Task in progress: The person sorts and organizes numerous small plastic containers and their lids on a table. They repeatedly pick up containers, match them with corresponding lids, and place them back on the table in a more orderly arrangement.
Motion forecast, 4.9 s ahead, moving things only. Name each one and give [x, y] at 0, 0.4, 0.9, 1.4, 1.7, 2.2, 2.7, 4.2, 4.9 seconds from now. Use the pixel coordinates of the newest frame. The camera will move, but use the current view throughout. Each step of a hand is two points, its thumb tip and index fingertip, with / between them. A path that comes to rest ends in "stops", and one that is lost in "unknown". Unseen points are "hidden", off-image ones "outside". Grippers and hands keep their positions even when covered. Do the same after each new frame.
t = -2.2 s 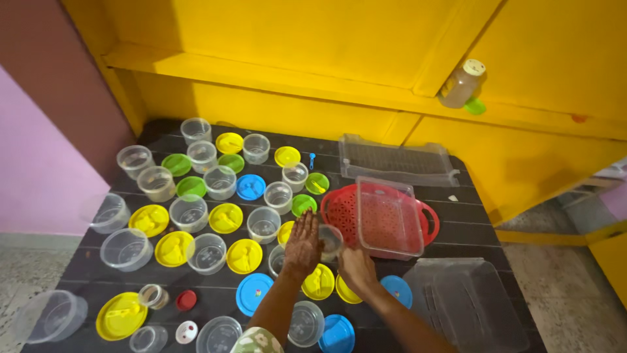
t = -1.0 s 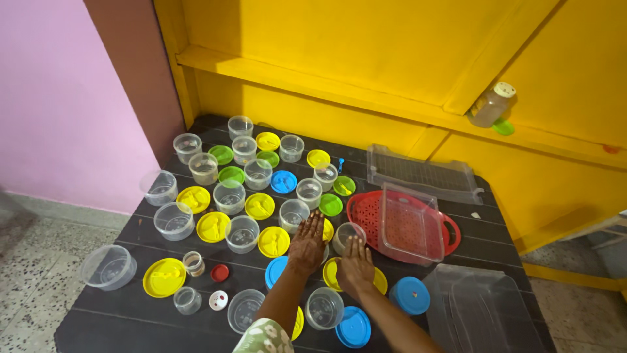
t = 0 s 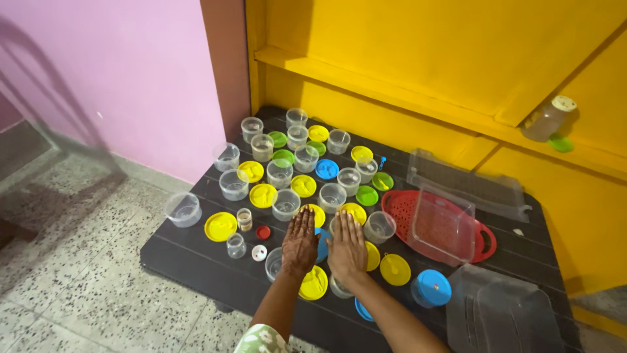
left hand: [319, 233]/[310, 210] [342, 253]/[333, 226] [388, 263]/[386, 237] [415, 285]/[415, 260] [430, 297]/[427, 269] [423, 292]/[422, 267] [406, 292]/[409, 265] [407, 300]/[409, 263] [409, 304]/[417, 265]
right hand: [327, 238]/[339, 213] [349, 258]/[365, 232] [404, 280]/[427, 260] [420, 288]/[448, 277] [438, 298]/[465, 283] [436, 297]/[455, 271] [423, 305]/[435, 267] [430, 301]/[447, 264] [435, 303]/[453, 269]

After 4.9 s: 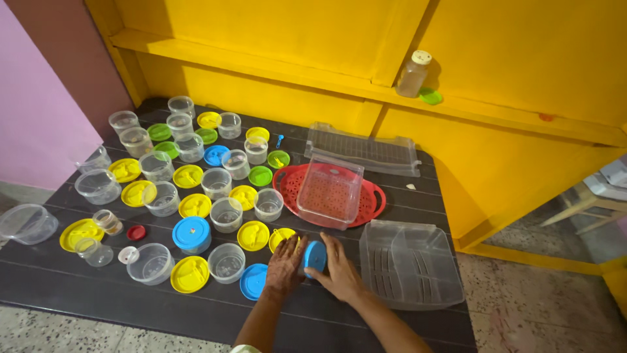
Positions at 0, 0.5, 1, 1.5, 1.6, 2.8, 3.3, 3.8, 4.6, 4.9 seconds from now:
small blue round lid: [315, 258] [315, 265] [331, 262] [335, 267] [335, 270] stops
left hand: [302, 278]/[304, 237] [303, 274]/[305, 237] [307, 279]/[300, 239] [307, 290]/[290, 251] [307, 290]/[290, 250] [306, 290]/[288, 251] [304, 293]/[291, 253] [304, 291]/[291, 252] [314, 284]/[297, 247] [305, 273]/[292, 244]
right hand: [307, 270]/[325, 233] [318, 286]/[308, 257] [322, 273]/[336, 244] [325, 282]/[343, 264] [325, 286]/[344, 268] [300, 277]/[299, 274] [306, 289]/[302, 279] [308, 290]/[305, 279] [336, 269]/[337, 271] [340, 267]/[338, 258]

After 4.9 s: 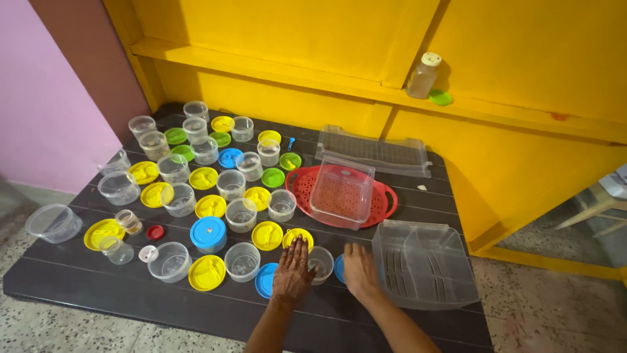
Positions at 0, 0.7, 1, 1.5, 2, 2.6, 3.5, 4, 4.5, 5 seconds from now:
left hand: [317, 268]/[303, 240] [299, 244]/[286, 220] [283, 227]/[270, 204] [251, 209]/[238, 185] [228, 202]/[218, 179] [253, 185]/[245, 161] [352, 136]/[345, 112] [395, 106]/[390, 82] [415, 79]/[413, 57] [413, 91]/[413, 67]
right hand: [351, 262]/[349, 254] [304, 236]/[322, 208] [287, 221]/[306, 194] [253, 207]/[271, 180] [230, 196]/[247, 172] [256, 180]/[275, 157] [361, 132]/[383, 112] [398, 111]/[419, 89] [422, 74]/[445, 55] [419, 74]/[428, 64]

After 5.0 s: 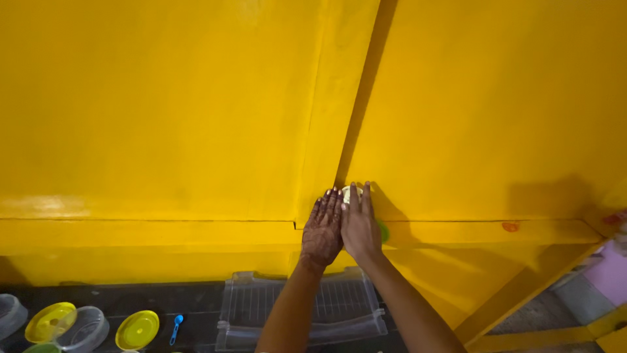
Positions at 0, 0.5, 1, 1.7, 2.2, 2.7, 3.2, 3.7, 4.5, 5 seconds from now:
tall translucent jar: [344, 210] [344, 210] [346, 225] [332, 293] outside outside outside outside outside outside
cream jar cap: [351, 195] [353, 192] [355, 212] [344, 285] outside outside outside outside outside outside
left hand: [345, 228]/[340, 197] [347, 236]/[334, 206] [351, 243]/[332, 208] [341, 302]/[319, 265] outside outside outside outside outside outside
right hand: [348, 210]/[357, 191] [346, 204]/[357, 185] [351, 223]/[362, 203] [344, 298]/[348, 270] outside outside outside outside unknown

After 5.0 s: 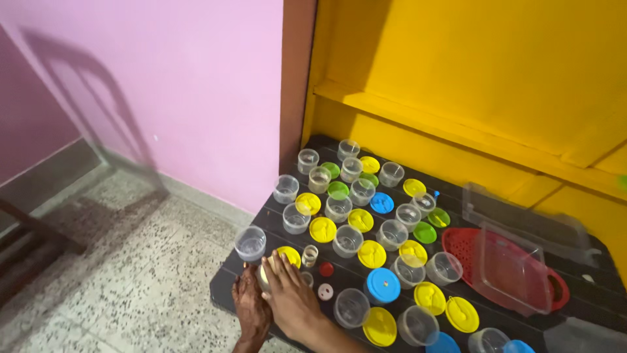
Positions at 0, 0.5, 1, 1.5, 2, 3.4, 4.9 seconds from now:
tall translucent jar: [263, 280] [248, 265] [246, 266] [243, 280] [243, 281] stops
cream jar cap: [268, 273] [256, 261] [256, 262] [252, 276] [253, 278] [253, 281] [271, 291]
left hand: [261, 287]/[252, 263] [254, 278]/[244, 253] [255, 273]/[249, 252] [251, 290]/[244, 267] [256, 295]/[246, 265] [254, 301]/[236, 262] [252, 304]/[230, 268]
right hand: [264, 295]/[267, 259] [251, 278]/[256, 248] [263, 284]/[257, 249] [261, 305]/[252, 262] [254, 295]/[251, 263] [251, 301]/[250, 266] [261, 304]/[280, 293]

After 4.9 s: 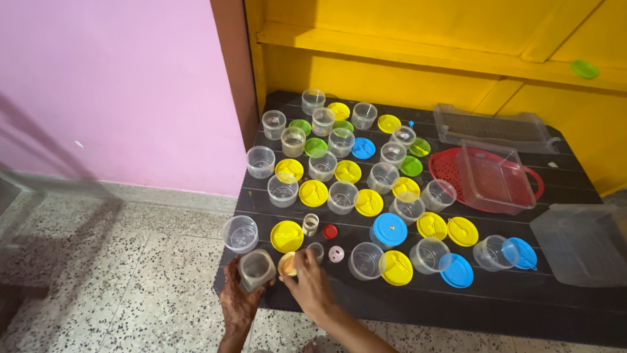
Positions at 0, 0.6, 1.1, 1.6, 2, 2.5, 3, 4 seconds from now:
left hand: [271, 282]/[237, 255] [269, 281]/[231, 256] [271, 271]/[232, 243] [293, 232]/[263, 206] [329, 211]/[300, 180] [357, 206]/[342, 176] [389, 196]/[376, 166] [414, 184]/[402, 158]
right hand: [281, 279]/[296, 263] [291, 281]/[297, 273] [293, 283]/[297, 268] [305, 235]/[315, 203] [334, 216]/[353, 184] [361, 208]/[384, 180] [391, 198]/[416, 172] [417, 187]/[431, 161]

